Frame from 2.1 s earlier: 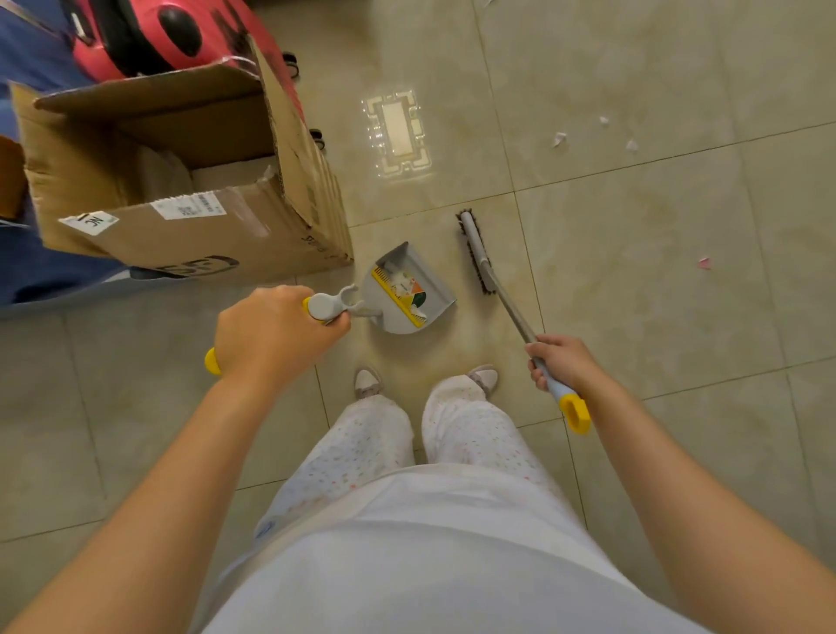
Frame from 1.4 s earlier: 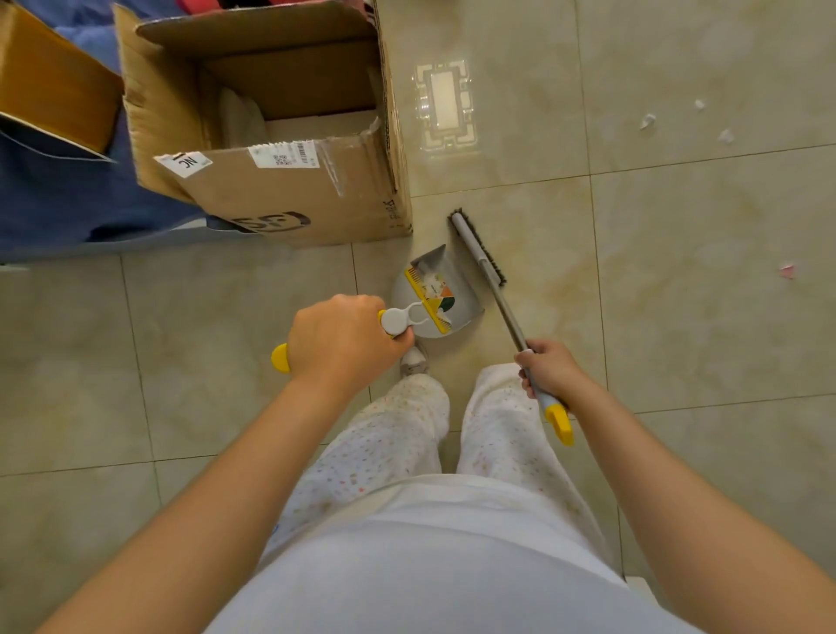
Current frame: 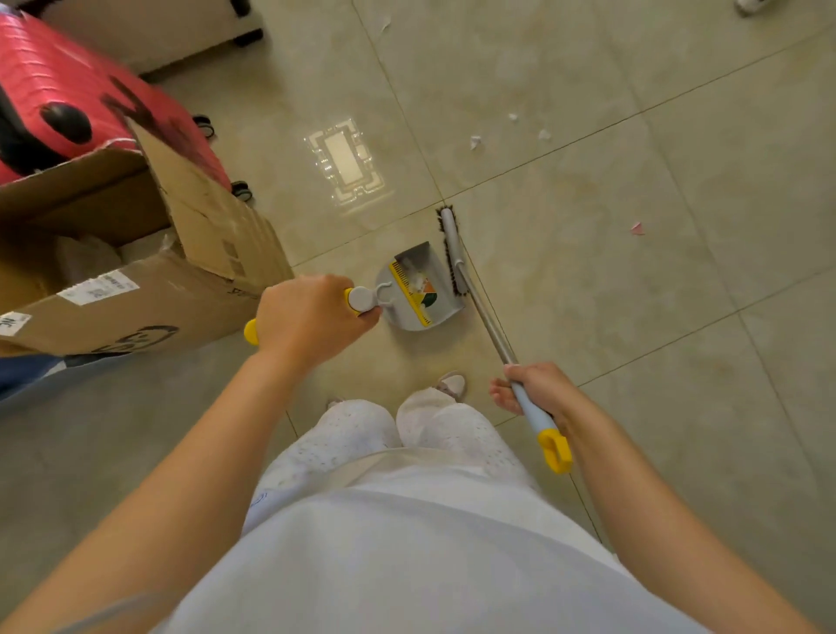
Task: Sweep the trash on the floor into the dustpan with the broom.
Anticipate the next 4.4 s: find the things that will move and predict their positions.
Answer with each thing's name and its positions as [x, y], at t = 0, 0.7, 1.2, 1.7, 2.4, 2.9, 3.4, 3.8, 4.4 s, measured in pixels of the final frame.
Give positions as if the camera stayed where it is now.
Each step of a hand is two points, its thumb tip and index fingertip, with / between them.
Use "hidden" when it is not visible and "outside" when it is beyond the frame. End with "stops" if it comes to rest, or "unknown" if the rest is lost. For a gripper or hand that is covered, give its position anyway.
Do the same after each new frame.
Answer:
gray and yellow long-handled dustpan: [418, 288] [644, 125] [745, 58] outside outside outside outside [830, 25] outside
gray broom with yellow handle tip: [453, 251] [661, 140] [775, 100] outside [815, 77] [821, 85] outside [778, 52] outside
left hand: [376, 299]/[335, 319] [609, 117]/[563, 122] [707, 56]/[664, 57] outside/[824, 48] outside/[818, 39] outside/[817, 40] outside/[811, 37] [784, 28]/[753, 32] outside
right hand: [503, 373]/[500, 382] [647, 277]/[651, 271] [735, 199]/[725, 219] [819, 198]/[819, 207] outside/[815, 201] [817, 190]/[811, 192] outside outside/[811, 166] [702, 80]/[702, 78]

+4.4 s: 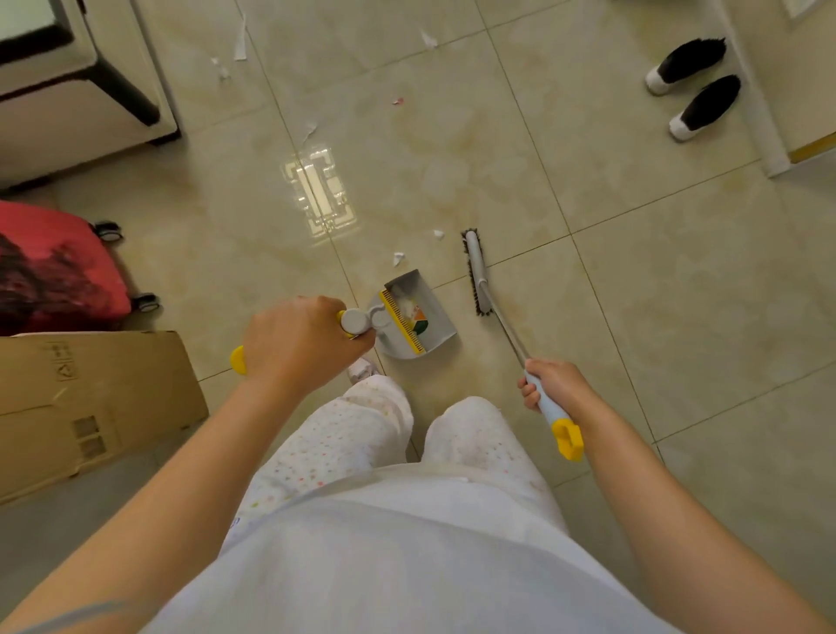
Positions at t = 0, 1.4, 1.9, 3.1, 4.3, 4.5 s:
gray and yellow long-handled dustpan: [411, 316] [310, 205] [260, 208] [238, 209] [146, 67] [83, 16]
gray broom with yellow handle tip: [477, 272] [334, 185] [341, 170] [293, 165] [236, 50] [203, 14]
left hand: [371, 319]/[328, 337] [261, 234]/[225, 260] [213, 244]/[177, 274] [184, 272]/[148, 297] [105, 92]/[92, 129] [53, 34]/[34, 70]
right hand: [526, 367]/[522, 371] [429, 255]/[424, 258] [417, 232]/[413, 232] [379, 239]/[375, 245] [339, 129]/[335, 134] [293, 95]/[290, 102]

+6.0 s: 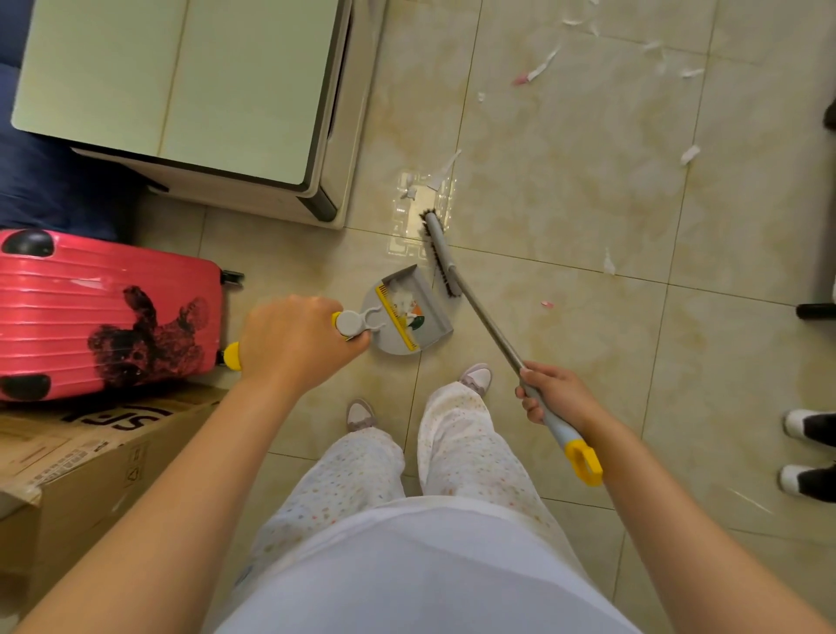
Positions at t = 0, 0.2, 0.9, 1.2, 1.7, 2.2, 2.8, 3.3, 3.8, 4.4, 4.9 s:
gray and yellow long-handled dustpan: [409, 311] [423, 311] [597, 279] [628, 277] [615, 266] [643, 231] [800, 188] [828, 179] [807, 182] [786, 181] [709, 147]
gray broom with yellow handle tip: [441, 254] [491, 252] [656, 270] [621, 268] [622, 255] [697, 232] outside [782, 188] [761, 166] [719, 184] [663, 131]
left hand: [367, 323]/[323, 345] [379, 315]/[333, 334] [554, 281]/[515, 287] [595, 266]/[561, 266] [584, 256]/[543, 254] [613, 220]/[567, 223] [770, 180]/[742, 180] [802, 162]/[755, 159] [758, 182]/[725, 179] [742, 190]/[719, 190] [653, 156]/[622, 188]
right hand: [520, 372]/[514, 363] [548, 367]/[540, 366] [657, 382]/[650, 379] [634, 373]/[636, 372] [660, 382]/[655, 377] [722, 342]/[729, 342] [824, 301]/[821, 298] [796, 306]/[802, 304] [807, 290]/[809, 296] [785, 276]/[787, 280] [731, 234]/[729, 236]

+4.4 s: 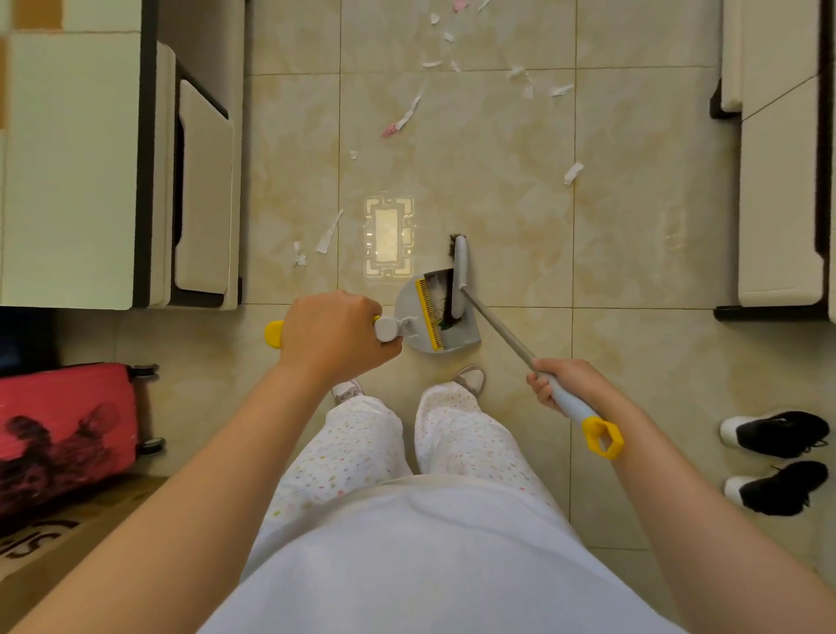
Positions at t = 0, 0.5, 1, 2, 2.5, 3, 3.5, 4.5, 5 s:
gray and yellow long-handled dustpan: [436, 314] [343, 299] [143, 291] [46, 253] [38, 259] [29, 272] [27, 290] [32, 302] [83, 201]
gray broom with yellow handle tip: [458, 278] [376, 245] [214, 226] [163, 175] [114, 249] [127, 201] [94, 264] [157, 234] [187, 139]
left hand: [396, 329]/[357, 341] [282, 321]/[260, 357] [95, 303]/[75, 342] [10, 292]/outside [5, 302]/outside [20, 324]/outside [14, 327]/outside [16, 325]/outside [69, 236]/[54, 274]
right hand: [533, 365]/[532, 371] [457, 338]/[455, 341] [305, 296]/[304, 299] [254, 232]/[251, 237] [216, 247]/[224, 255] [221, 236]/[220, 244] [163, 245]/[206, 252] [250, 231]/[247, 241] [290, 183]/[288, 189]

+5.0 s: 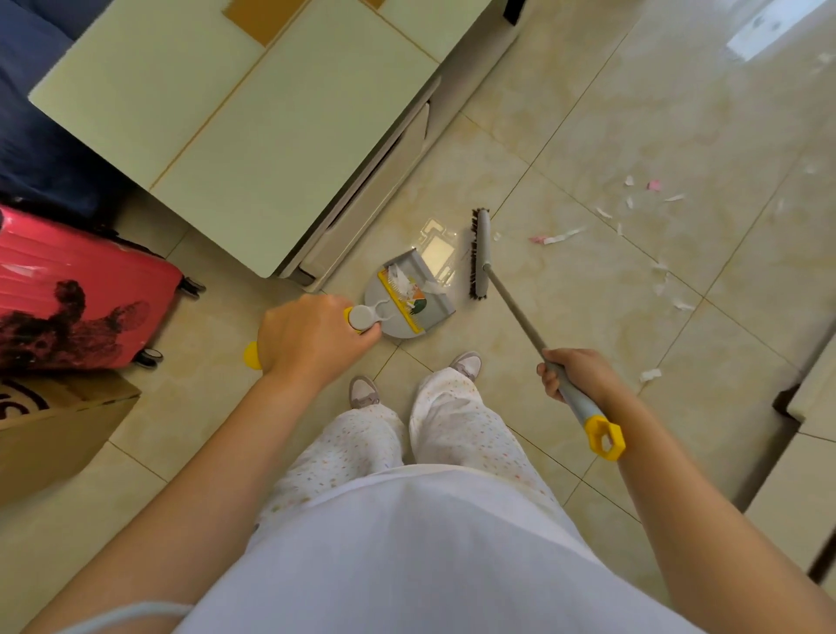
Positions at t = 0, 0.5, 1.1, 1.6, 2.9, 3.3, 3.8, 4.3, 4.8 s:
gray and yellow long-handled dustpan: [408, 295] [557, 218] [578, 127] [604, 91] [615, 96] [622, 101] [648, 99] [755, 109] outside
gray broom with yellow handle tip: [481, 254] [624, 207] [642, 158] [662, 144] [620, 131] [593, 145] [648, 143] [742, 173] outside
white paper strip with pink tip: [555, 238] [555, 238] [555, 238] [555, 238] [625, 74] [636, 77] [651, 82] [763, 93] outside
left hand: [375, 316]/[340, 338] [523, 217]/[489, 228] [562, 110]/[525, 117] [590, 90]/[552, 93] [596, 95]/[567, 90] [606, 95]/[573, 96] [630, 94]/[597, 91] [712, 97]/[673, 95] [821, 100]/[780, 90]
right hand: [543, 356]/[541, 363] [643, 315]/[640, 317] [634, 256]/[631, 259] [649, 245]/[648, 248] [631, 240]/[638, 243] [641, 240]/[645, 243] [686, 240]/[687, 248] [753, 265]/[759, 266] [821, 286]/[831, 282]

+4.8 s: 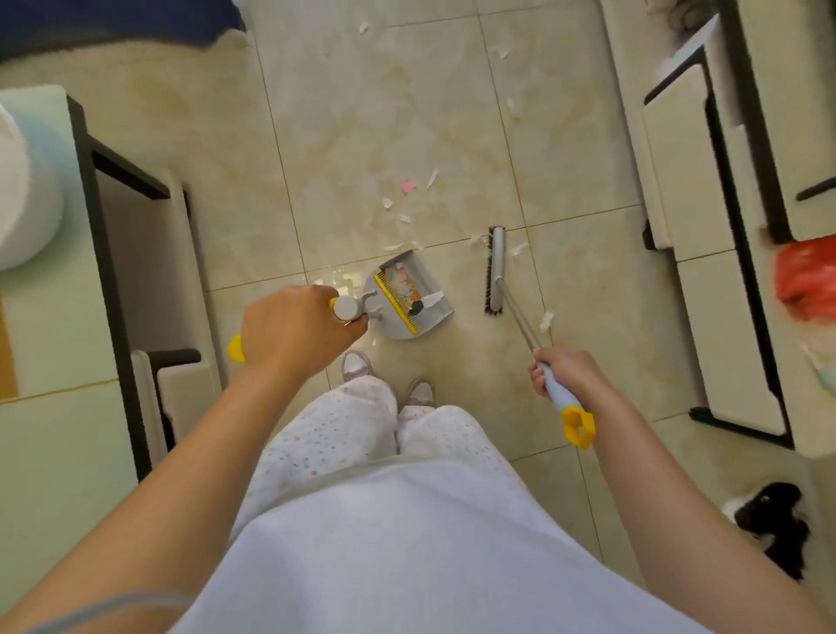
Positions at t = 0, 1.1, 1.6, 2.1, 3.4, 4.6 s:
gray and yellow long-handled dustpan: [408, 295] [531, 219] [531, 228] [542, 227] [592, 241] [288, 125]
gray broom with yellow handle tip: [496, 271] [545, 212] [536, 211] [609, 236] [606, 223] [422, 112]
left hand: [363, 306]/[328, 323] [492, 218]/[458, 227] [496, 232]/[459, 240] [501, 252]/[469, 256] [533, 245]/[498, 257] [250, 130]/[207, 157]
right hand: [535, 356]/[533, 363] [584, 298]/[587, 299] [598, 322]/[599, 327] [631, 340]/[627, 343] [643, 318]/[641, 319] [476, 215]/[473, 221]

